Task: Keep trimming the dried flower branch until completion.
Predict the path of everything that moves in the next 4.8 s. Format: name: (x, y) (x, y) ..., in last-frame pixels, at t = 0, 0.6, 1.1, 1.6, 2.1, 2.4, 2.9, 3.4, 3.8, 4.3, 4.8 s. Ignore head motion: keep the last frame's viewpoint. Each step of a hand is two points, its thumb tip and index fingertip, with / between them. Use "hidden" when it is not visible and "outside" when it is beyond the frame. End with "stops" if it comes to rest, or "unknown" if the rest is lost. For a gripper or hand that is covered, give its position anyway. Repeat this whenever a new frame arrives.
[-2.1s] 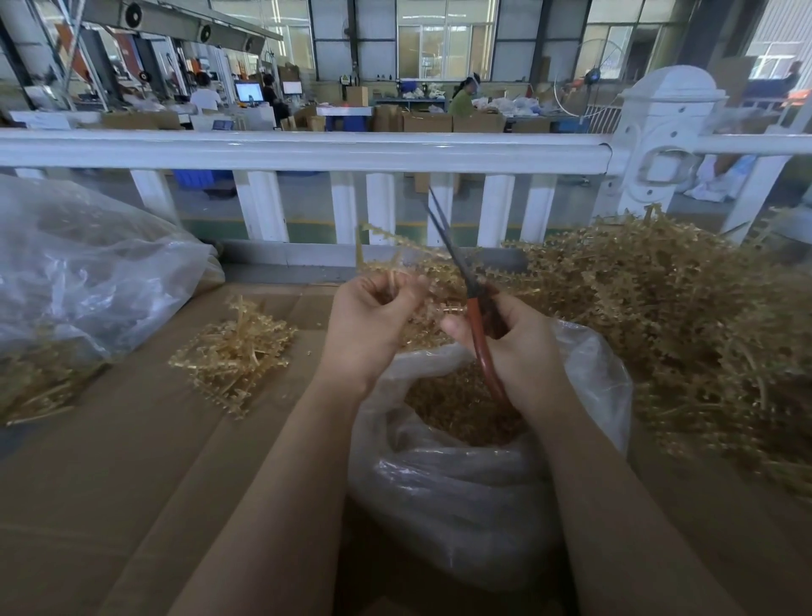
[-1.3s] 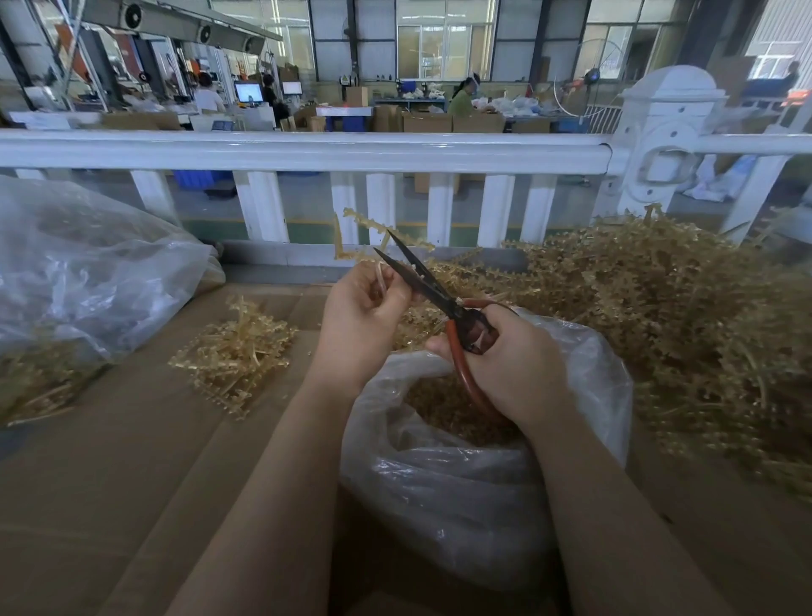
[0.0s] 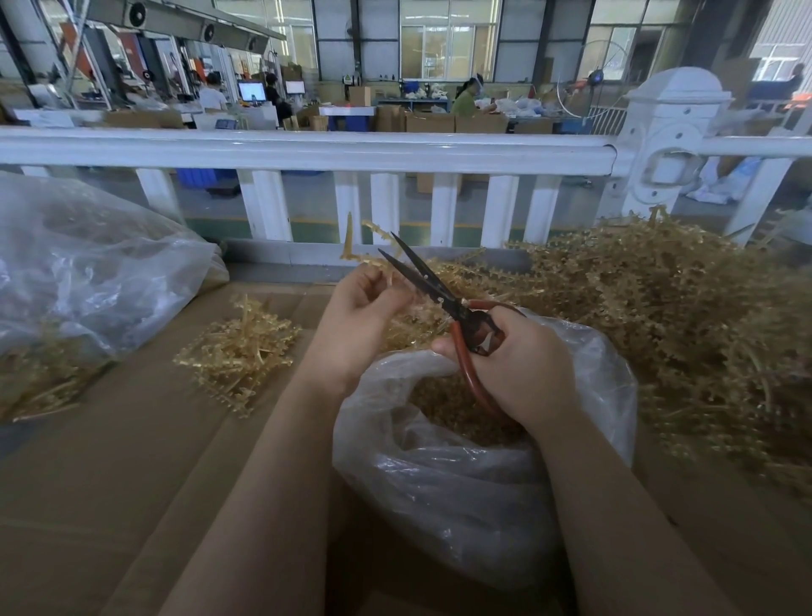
red-handled scissors: (459, 312) (460, 314) (462, 314) (462, 314) (477, 299) (480, 296) (461, 313) stops
golden dried flower branch: (383, 255) (391, 255) (392, 256) (393, 256) (428, 285) (430, 285) (403, 267) (413, 269) (414, 268) (416, 271) (421, 271)
left hand: (405, 286)/(417, 288) (405, 298)/(415, 298) (409, 296)/(423, 295) (411, 295)/(421, 303) (448, 324)/(452, 324) (439, 293)/(444, 308) (404, 286)/(412, 283) (416, 288)/(428, 279) (412, 287)/(422, 286) (414, 289)/(422, 290) (421, 298)/(432, 294)
right hand: (432, 343)/(459, 332) (430, 345)/(461, 333) (433, 342)/(471, 339) (438, 343)/(473, 346) (442, 320)/(455, 330) (454, 323)/(464, 325) (430, 340)/(459, 327) (430, 344)/(473, 337) (431, 346)/(473, 343) (429, 346)/(462, 336) (433, 343)/(465, 339)

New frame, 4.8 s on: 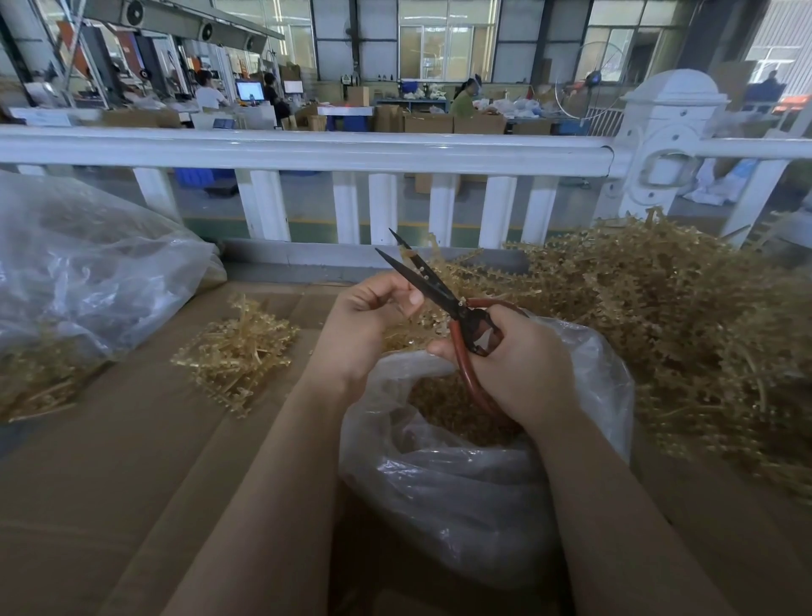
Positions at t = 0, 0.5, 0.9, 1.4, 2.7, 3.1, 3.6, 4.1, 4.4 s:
red-handled scissors: (461, 311) (459, 313) (469, 305) (467, 305) (461, 311) (462, 310) (491, 291) (508, 282) (531, 276)
golden dried flower branch: (419, 272) (412, 278) (432, 300) (428, 294) (423, 279) (423, 278) (417, 288) (454, 302) (475, 294)
left hand: (419, 298)/(430, 295) (405, 292)/(411, 292) (439, 314)/(444, 319) (415, 289)/(420, 288) (416, 287)/(430, 293) (414, 285)/(428, 292) (396, 282)/(410, 292) (430, 265)/(432, 277) (472, 331)/(470, 327)
right hand: (431, 343)/(462, 340) (428, 344)/(458, 336) (446, 325)/(458, 341) (437, 327)/(456, 331) (434, 335)/(476, 343) (431, 337)/(473, 341) (460, 310)/(471, 325) (469, 306)/(478, 319) (486, 296)/(502, 323)

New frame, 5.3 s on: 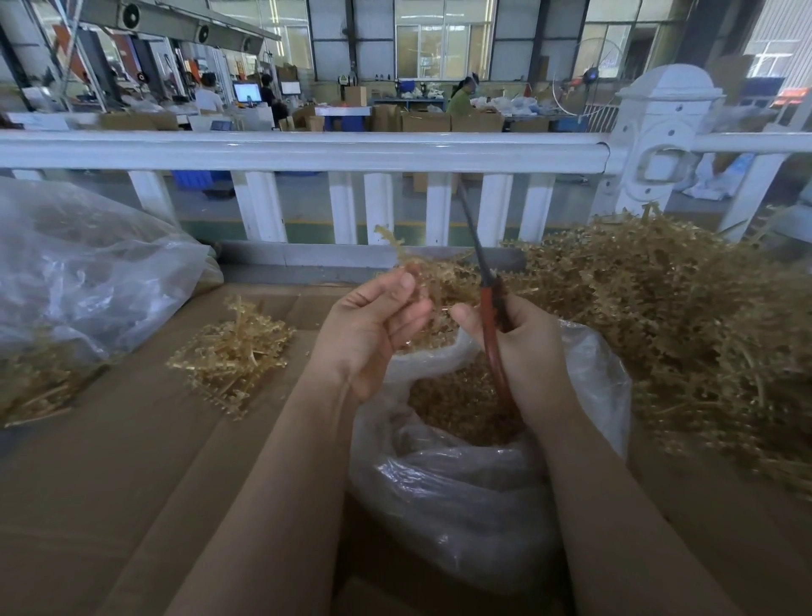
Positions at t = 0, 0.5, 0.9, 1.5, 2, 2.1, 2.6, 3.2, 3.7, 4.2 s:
red-handled scissors: (488, 286) (460, 309) (457, 308) (456, 311) (456, 313) (457, 313) (455, 314) (457, 315) (466, 302) (472, 298)
golden dried flower branch: (419, 277) (382, 257) (389, 264) (387, 265) (387, 267) (387, 266) (390, 265) (397, 275) (432, 298) (445, 311)
left hand: (413, 282)/(423, 272) (401, 282)/(398, 259) (404, 292)/(407, 268) (400, 289)/(402, 275) (403, 291)/(406, 284) (404, 295)/(410, 284) (398, 293)/(409, 285) (405, 304)/(419, 297) (431, 317)/(439, 310) (444, 320)/(450, 311)
right hand: (450, 307)/(471, 325) (426, 336)/(462, 330) (429, 335)/(467, 331) (427, 340)/(472, 343) (425, 340)/(461, 334) (426, 341)/(465, 339) (424, 342)/(467, 344) (426, 342)/(469, 340) (440, 320)/(455, 335) (444, 321)/(449, 323)

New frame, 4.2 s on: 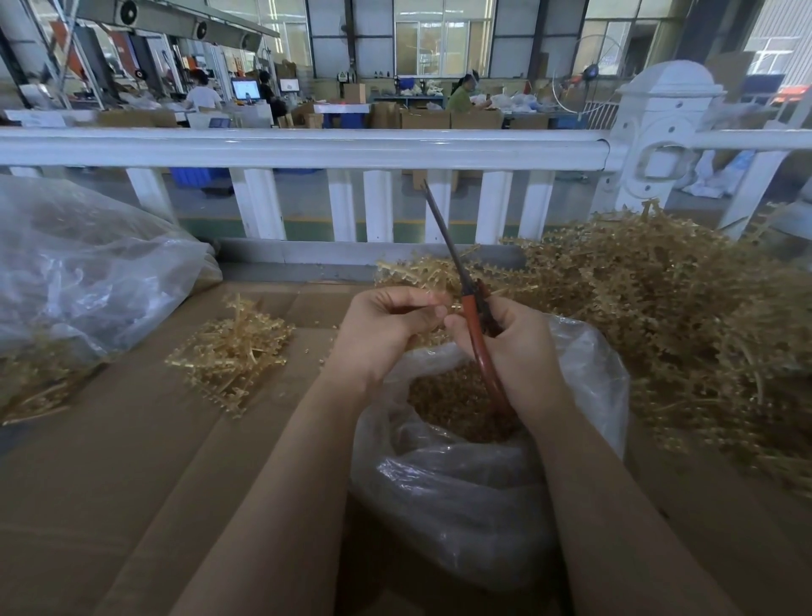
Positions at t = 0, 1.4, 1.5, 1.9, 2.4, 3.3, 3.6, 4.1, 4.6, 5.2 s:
red-handled scissors: (471, 293) (461, 302) (460, 302) (460, 304) (459, 307) stops
golden dried flower branch: (444, 306) (404, 266) (404, 265) (402, 265) (409, 272) (410, 282) (408, 287) (409, 287) (412, 284) (405, 284)
left hand: (442, 315)/(449, 307) (401, 279)/(421, 278) (399, 277)/(420, 274) (401, 276)/(412, 277) (401, 290)/(416, 281) (411, 299)/(412, 292) (398, 280)/(407, 284) (400, 275)/(409, 280) (396, 271)/(403, 272) (390, 277)/(401, 277)
right hand: (443, 317)/(448, 319) (432, 332)/(476, 333) (432, 331)/(479, 337) (433, 334)/(484, 346) (430, 336)/(476, 337) (431, 337)/(474, 342) (429, 342)/(471, 345) (425, 341)/(468, 347) (430, 340)/(463, 339) (425, 345)/(465, 346)

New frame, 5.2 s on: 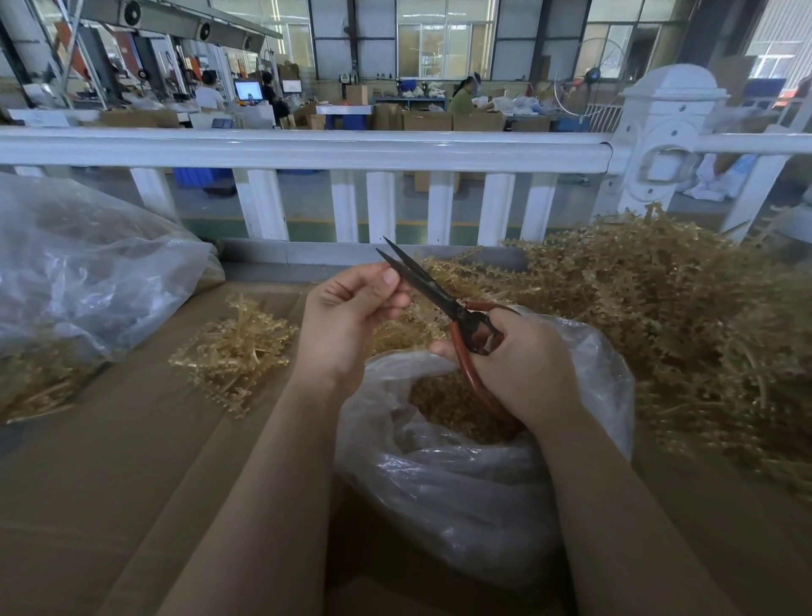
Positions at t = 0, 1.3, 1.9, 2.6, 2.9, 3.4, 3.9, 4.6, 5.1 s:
red-handled scissors: (459, 312) (462, 309) (496, 286) (524, 273) (525, 275) (533, 277) (489, 285) (460, 307) (456, 340)
golden dried flower branch: (409, 287) (421, 287) (420, 293) (450, 309) (457, 310) (427, 296) (327, 253) hidden hidden
left hand: (395, 280)/(405, 280) (411, 288)/(420, 292) (376, 266)/(389, 270) (437, 300)/(434, 304) (456, 329)/(458, 302) (426, 299)/(431, 267) (327, 262)/(307, 249) (347, 317)/(320, 340) (337, 284)/(326, 286)
right hand: (429, 347)/(468, 349) (435, 341)/(476, 347) (468, 299)/(466, 328) (475, 308)/(476, 309) (474, 309)/(472, 304) (483, 304)/(475, 298) (456, 312)/(465, 315) (447, 322)/(470, 334) (454, 345)/(480, 365)

